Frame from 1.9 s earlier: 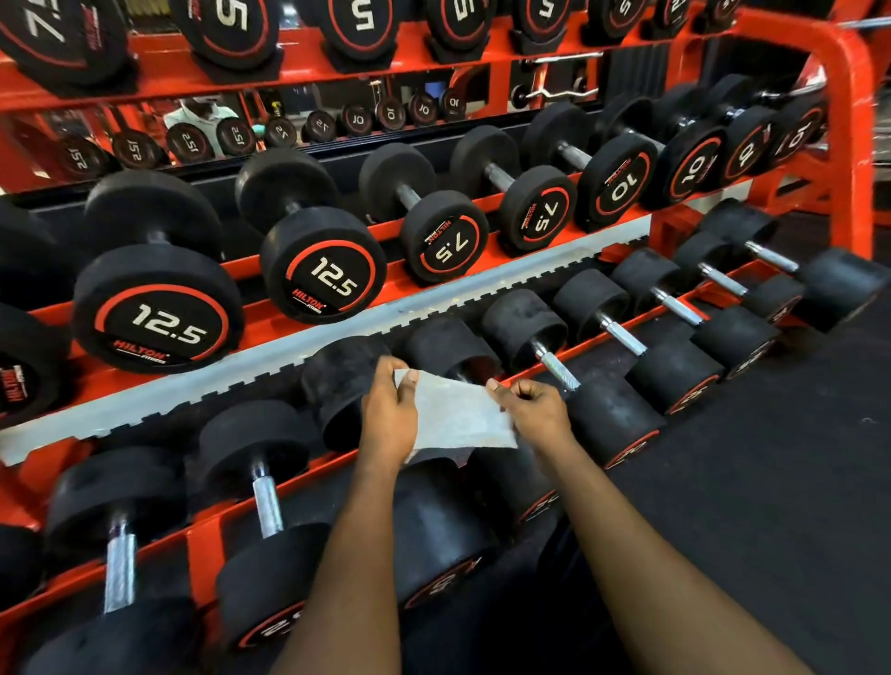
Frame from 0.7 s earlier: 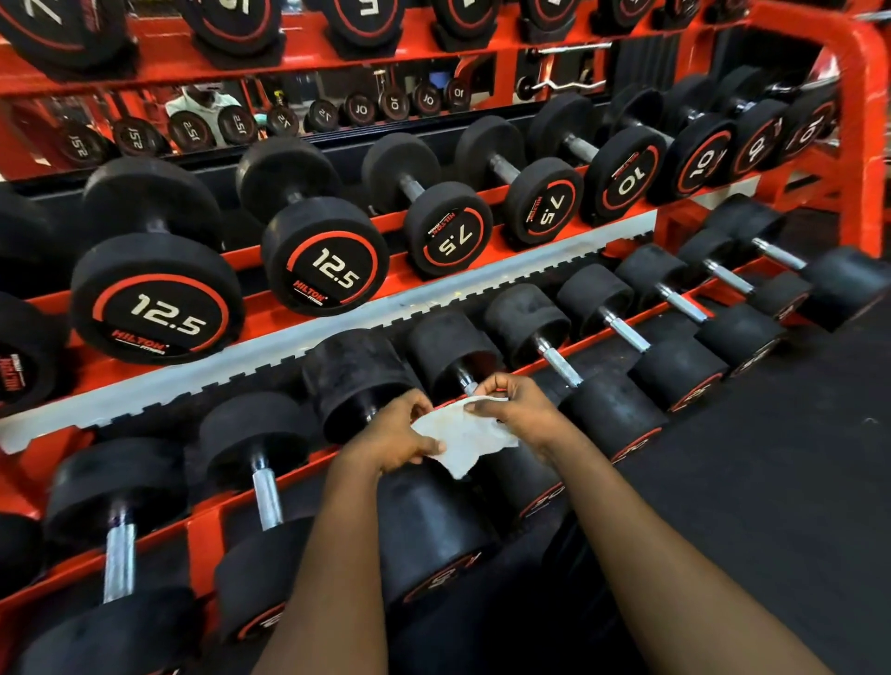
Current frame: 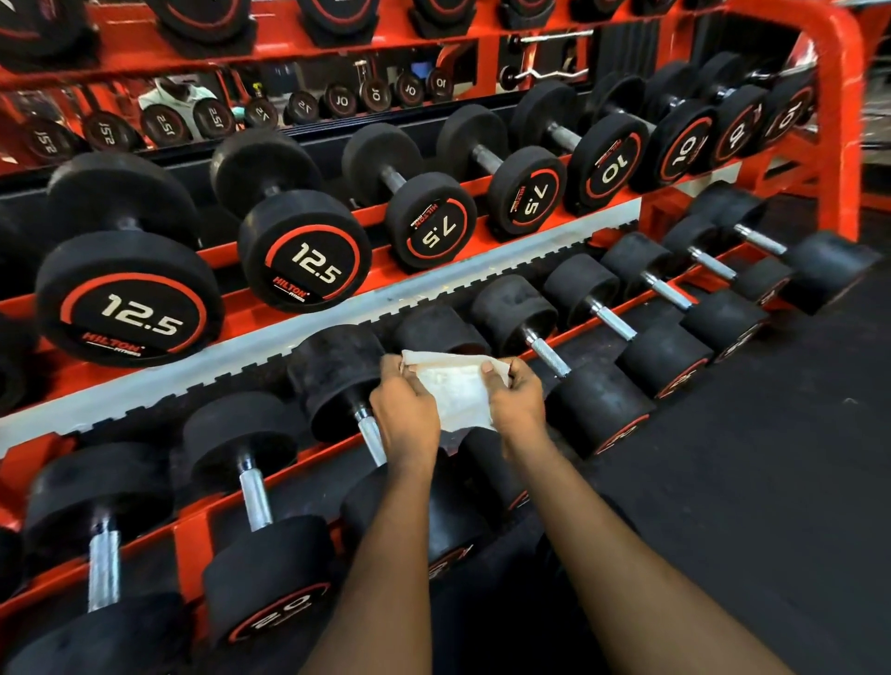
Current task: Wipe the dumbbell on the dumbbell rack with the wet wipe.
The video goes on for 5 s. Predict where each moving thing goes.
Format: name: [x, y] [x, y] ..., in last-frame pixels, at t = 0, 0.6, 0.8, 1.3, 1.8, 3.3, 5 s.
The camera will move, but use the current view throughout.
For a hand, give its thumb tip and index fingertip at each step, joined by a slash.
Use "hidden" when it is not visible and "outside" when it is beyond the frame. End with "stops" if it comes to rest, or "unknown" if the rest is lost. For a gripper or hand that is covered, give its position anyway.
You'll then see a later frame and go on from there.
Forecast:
white wet wipe: [457, 391] [461, 396] [463, 398] [471, 393] [463, 399] [471, 404] hidden
left hand: [403, 375]/[405, 366] [399, 392]/[409, 377] [402, 394]/[434, 379] [429, 394]/[421, 326] [404, 396]/[429, 392] [439, 357]/[447, 362] [424, 363]/[441, 329]
right hand: [485, 366]/[486, 379] [489, 370]/[503, 370] [495, 372]/[509, 368] [501, 392]/[499, 372] [515, 392]/[494, 395] [483, 409]/[471, 398] [485, 389]/[485, 386]

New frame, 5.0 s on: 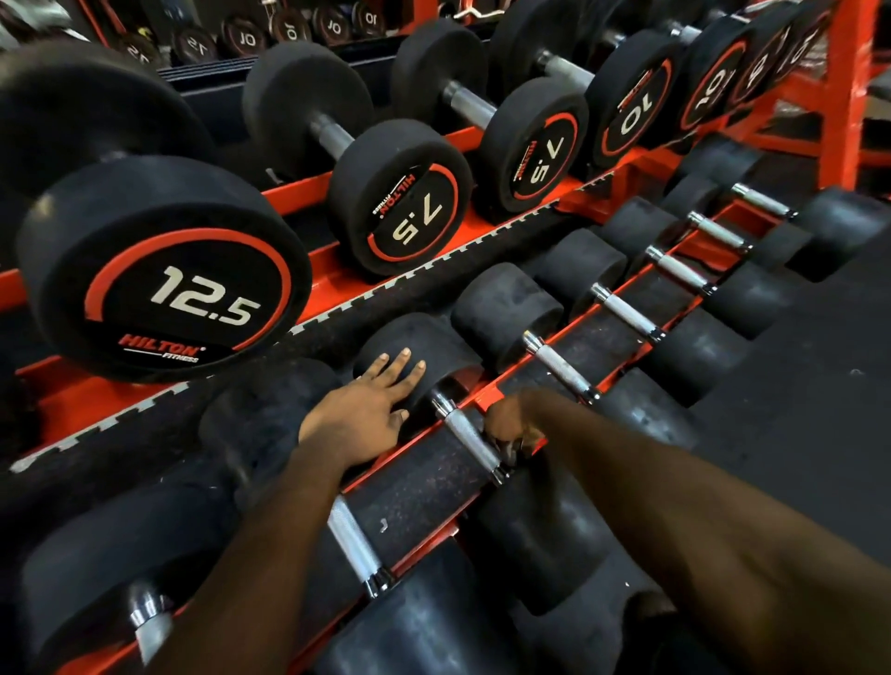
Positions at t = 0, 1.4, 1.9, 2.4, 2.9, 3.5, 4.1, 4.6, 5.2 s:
white wet wipe: hidden [534, 342] [539, 344] [543, 339] [551, 342] [572, 358] [592, 376] [563, 353] [549, 366]
left hand: [405, 405]/[424, 354] [515, 326]/[546, 299] [511, 331]/[543, 298] [526, 321]/[543, 299] stops
right hand: [493, 432]/[489, 423] [551, 356]/[538, 353] [533, 385]/[545, 350] [560, 346]/[550, 335] [547, 360]/[542, 342] [570, 375]/[562, 372] [583, 360]/[590, 367] [563, 359]/[569, 367] [554, 359]/[552, 366]

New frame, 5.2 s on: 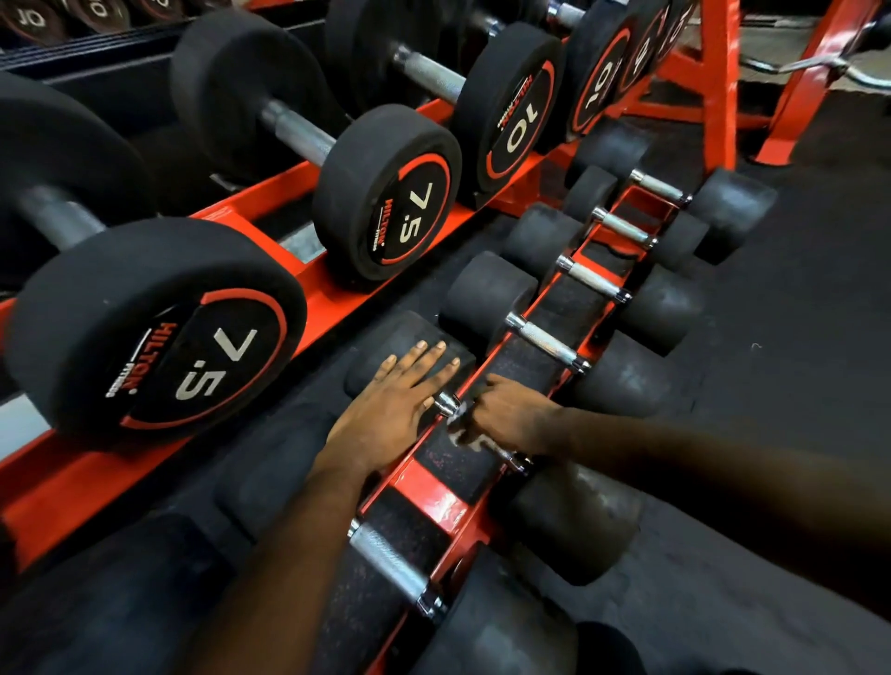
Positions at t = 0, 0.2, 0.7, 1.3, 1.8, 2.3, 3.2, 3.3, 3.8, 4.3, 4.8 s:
white wet wipe: [468, 437] [481, 450] [520, 407] [554, 302] [528, 314] [532, 320] hidden hidden hidden [530, 325] [548, 342]
left hand: [425, 395]/[451, 356] [425, 396]/[453, 356] [425, 395]/[452, 355] [498, 324]/[514, 287] [490, 318]/[515, 278] stops
right hand: [471, 431]/[472, 434] [480, 445]/[472, 451] [520, 396]/[514, 394] [557, 305]/[552, 303] [537, 327]/[529, 316] [547, 325]/[537, 324] [560, 341]/[560, 337] [546, 331]/[544, 328] [539, 332]/[532, 328] [529, 345]/[524, 323] [551, 372]/[551, 378]

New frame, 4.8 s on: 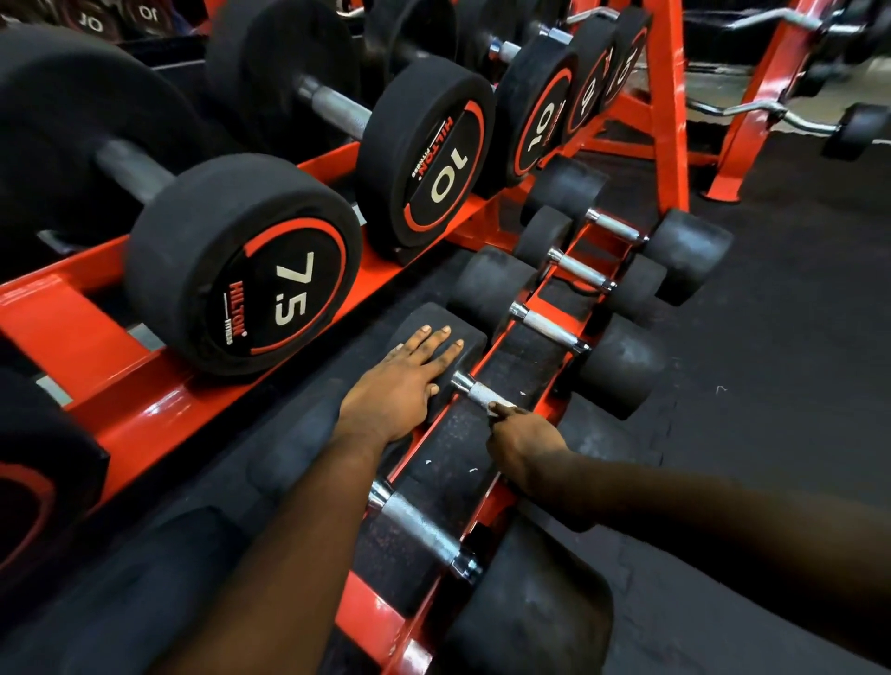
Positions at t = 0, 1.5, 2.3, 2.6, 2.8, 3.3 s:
white wet wipe: [497, 409] [530, 365] [555, 341] [563, 333] [568, 328] hidden
left hand: [431, 385]/[455, 336] [460, 346]/[459, 346] [504, 308]/[514, 266] stops
right hand: [501, 446]/[503, 451] [539, 352]/[539, 362] [538, 318]/[533, 300] [537, 317]/[531, 297] [573, 336]/[570, 326] [565, 312]/[561, 317]

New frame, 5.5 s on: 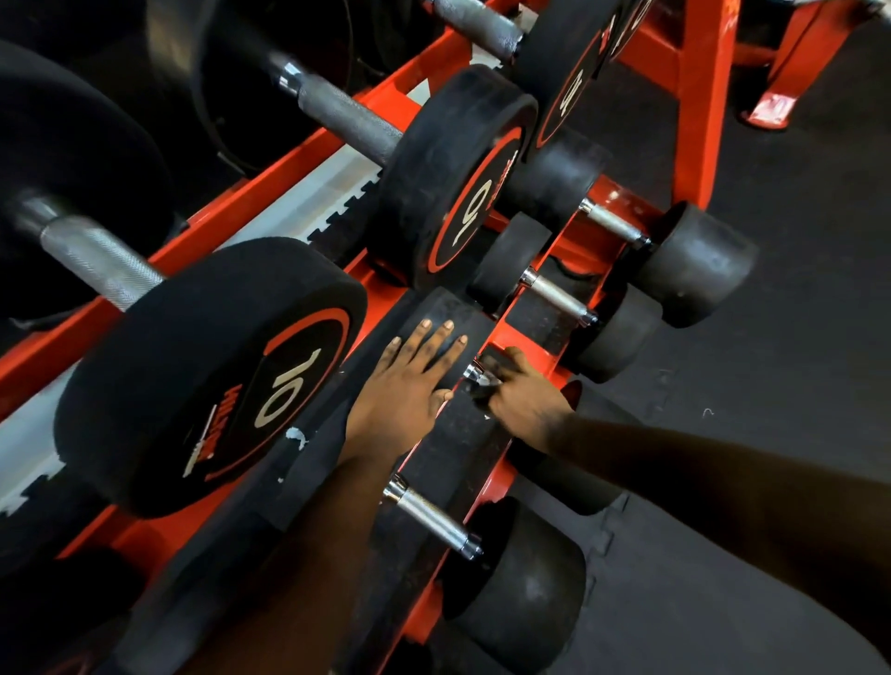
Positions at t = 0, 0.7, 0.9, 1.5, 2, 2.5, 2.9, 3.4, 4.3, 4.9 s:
white wet wipe: hidden [504, 411] [487, 398] [567, 374] [600, 317] [539, 266] [555, 268] [572, 283] [537, 274] [557, 278]
left hand: [447, 388]/[458, 334] [447, 388]/[458, 335] [447, 388]/[459, 335] [451, 387]/[461, 338] [513, 295]/[536, 255] [512, 284]/[536, 242] [497, 295]/[535, 242] stops
right hand: [525, 418]/[520, 408] [508, 372]/[501, 370] [501, 364]/[492, 358] [594, 377]/[571, 367] [599, 319]/[601, 313] [541, 294]/[531, 276] [564, 289]/[549, 276] [575, 290]/[563, 286] [546, 280]/[543, 279] [560, 298]/[546, 292]

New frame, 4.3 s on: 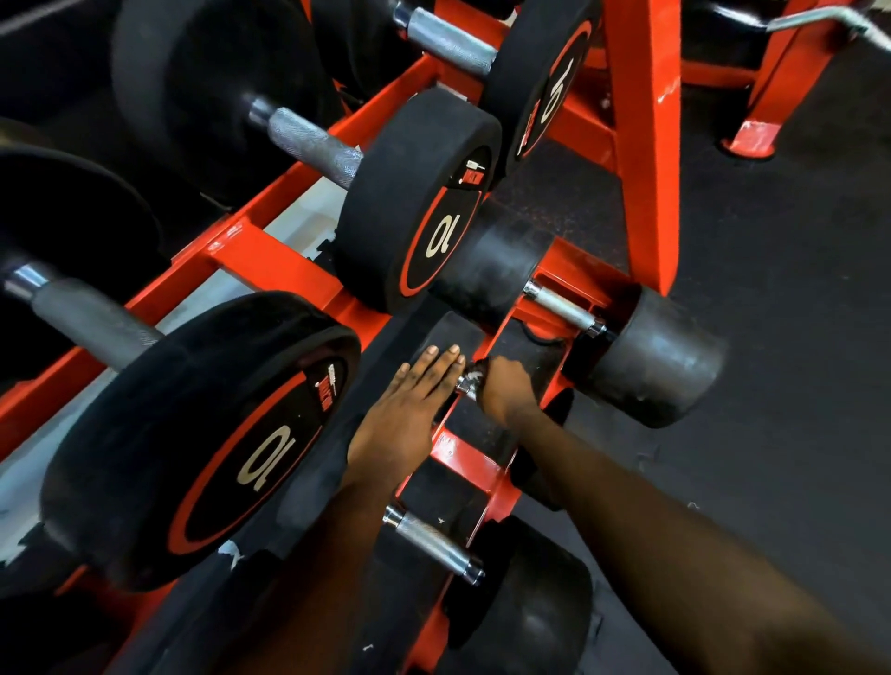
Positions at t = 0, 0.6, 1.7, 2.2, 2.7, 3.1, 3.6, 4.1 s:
white wet wipe: [473, 379] [491, 391] hidden [494, 385] [547, 370] hidden hidden hidden
left hand: [423, 415]/[456, 353] [423, 419]/[458, 355] [427, 417]/[456, 353] [428, 418]/[458, 354] [482, 338]/[500, 284] [491, 336]/[505, 288] [489, 336]/[503, 287] [493, 328]/[515, 277]
right hand: [482, 387]/[481, 382] [493, 417]/[479, 405] unknown

